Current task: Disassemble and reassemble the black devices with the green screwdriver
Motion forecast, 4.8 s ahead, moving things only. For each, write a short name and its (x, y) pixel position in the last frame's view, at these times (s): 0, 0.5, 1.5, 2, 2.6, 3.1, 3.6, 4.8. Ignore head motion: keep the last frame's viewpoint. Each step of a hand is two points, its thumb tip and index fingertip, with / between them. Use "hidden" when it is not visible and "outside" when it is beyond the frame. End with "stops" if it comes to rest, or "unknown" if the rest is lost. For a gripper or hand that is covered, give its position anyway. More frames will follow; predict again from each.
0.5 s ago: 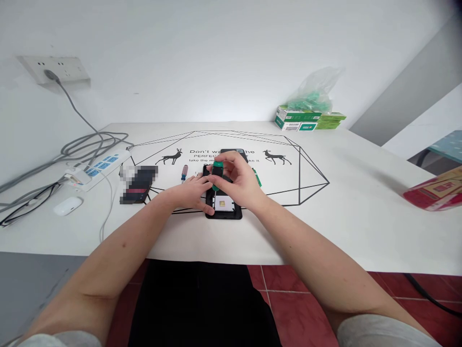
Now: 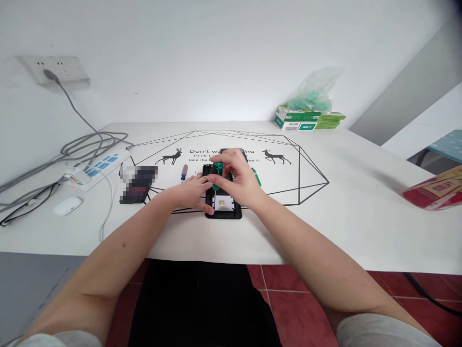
green and black screwdriver: (216, 182) (223, 170) (227, 166) (229, 167) (232, 171) (231, 173) (230, 176) (230, 179)
right hand: (211, 176)/(208, 160) (221, 161)/(229, 145) (226, 156)/(235, 143) (227, 156)/(235, 144) (227, 160)/(233, 148) (226, 162)/(231, 150) (224, 166)/(229, 154) (223, 166)/(231, 160)

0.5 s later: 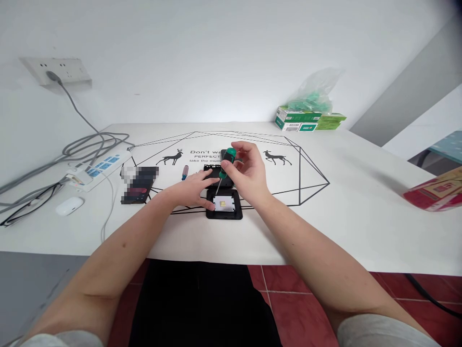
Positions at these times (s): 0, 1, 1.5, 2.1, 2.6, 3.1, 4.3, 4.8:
green and black screwdriver: (224, 171) (228, 167) (230, 168) (233, 171) (232, 174) (231, 176) stops
right hand: (222, 162)/(229, 146) (227, 156)/(236, 144) (228, 157)/(236, 145) (227, 160)/(234, 149) (227, 162)/(232, 151) (225, 166)/(230, 155) (224, 167)/(232, 161) (224, 167)/(232, 161)

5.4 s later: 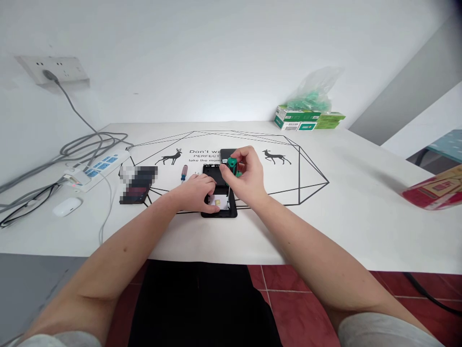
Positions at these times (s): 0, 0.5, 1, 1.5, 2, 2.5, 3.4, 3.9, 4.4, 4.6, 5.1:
right hand: (223, 166)/(232, 160) (220, 163)/(233, 160) (223, 160)/(232, 160) (229, 158)/(220, 161) (231, 157)/(223, 161) (228, 159)/(228, 157) (233, 156)/(228, 159) (223, 163)/(236, 158) (235, 161)/(228, 159) (237, 159)/(230, 158) (222, 163)/(233, 156)

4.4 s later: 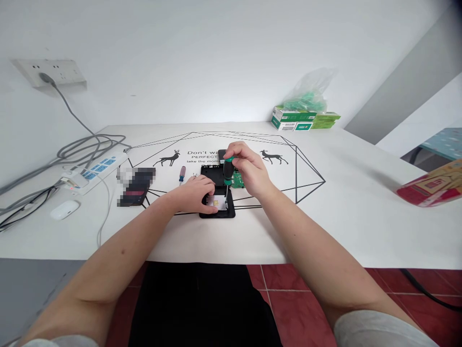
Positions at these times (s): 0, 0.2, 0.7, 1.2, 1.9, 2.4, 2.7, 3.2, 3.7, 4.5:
right hand: (232, 162)/(225, 159) (234, 160)/(227, 159) (219, 164)/(230, 157) (232, 158)/(221, 160) (222, 163)/(223, 153) (233, 157)/(218, 157) (226, 161)/(218, 158) (224, 166)/(221, 155) (232, 161)/(217, 158) (223, 162)/(226, 151)

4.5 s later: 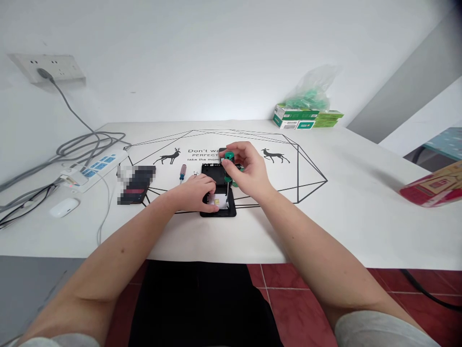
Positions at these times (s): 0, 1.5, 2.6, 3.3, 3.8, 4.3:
green and black screwdriver: (229, 175) (230, 167) (266, 176) stops
left hand: (217, 209)/(209, 200) (192, 173)/(197, 177) (213, 193)/(215, 185) (213, 206)/(214, 185) (212, 208)/(214, 187) (211, 208)/(211, 190)
right hand: (224, 161)/(227, 150) (229, 150)/(236, 142) (255, 161)/(259, 158) (221, 186)/(220, 182) (216, 210)/(211, 200) (218, 206)/(213, 196)

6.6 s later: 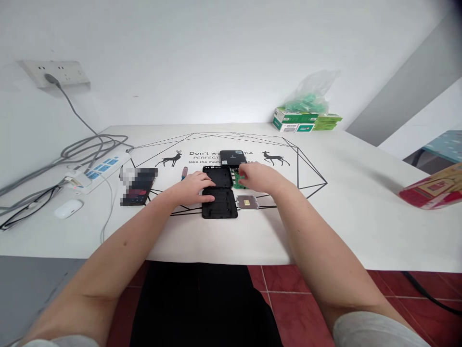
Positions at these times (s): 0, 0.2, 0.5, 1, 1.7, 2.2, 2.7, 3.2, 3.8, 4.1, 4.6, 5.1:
green circuit board: (240, 179) (239, 178) (238, 178) (240, 178) (239, 178) (228, 167) (213, 176) (213, 176) (218, 176) stops
left hand: (214, 198)/(215, 189) (215, 198)/(215, 188) (215, 198)/(214, 187) (214, 194)/(212, 179) (214, 194)/(212, 180) (208, 181)/(205, 169) (211, 184)/(206, 183) (209, 185)/(203, 183) (209, 184)/(203, 182) (208, 183)/(203, 183) (205, 182)/(204, 182) (205, 183)/(203, 183)
right hand: (240, 181)/(240, 180) (245, 189)/(243, 190) (248, 187)/(245, 190) (245, 181)/(242, 180) (248, 186)/(247, 187) (231, 170)/(230, 173) (219, 181)/(216, 184) (216, 184)/(216, 182) (223, 184)/(231, 186) (226, 183)/(230, 187) (232, 186)/(230, 189) (233, 181)/(228, 182)

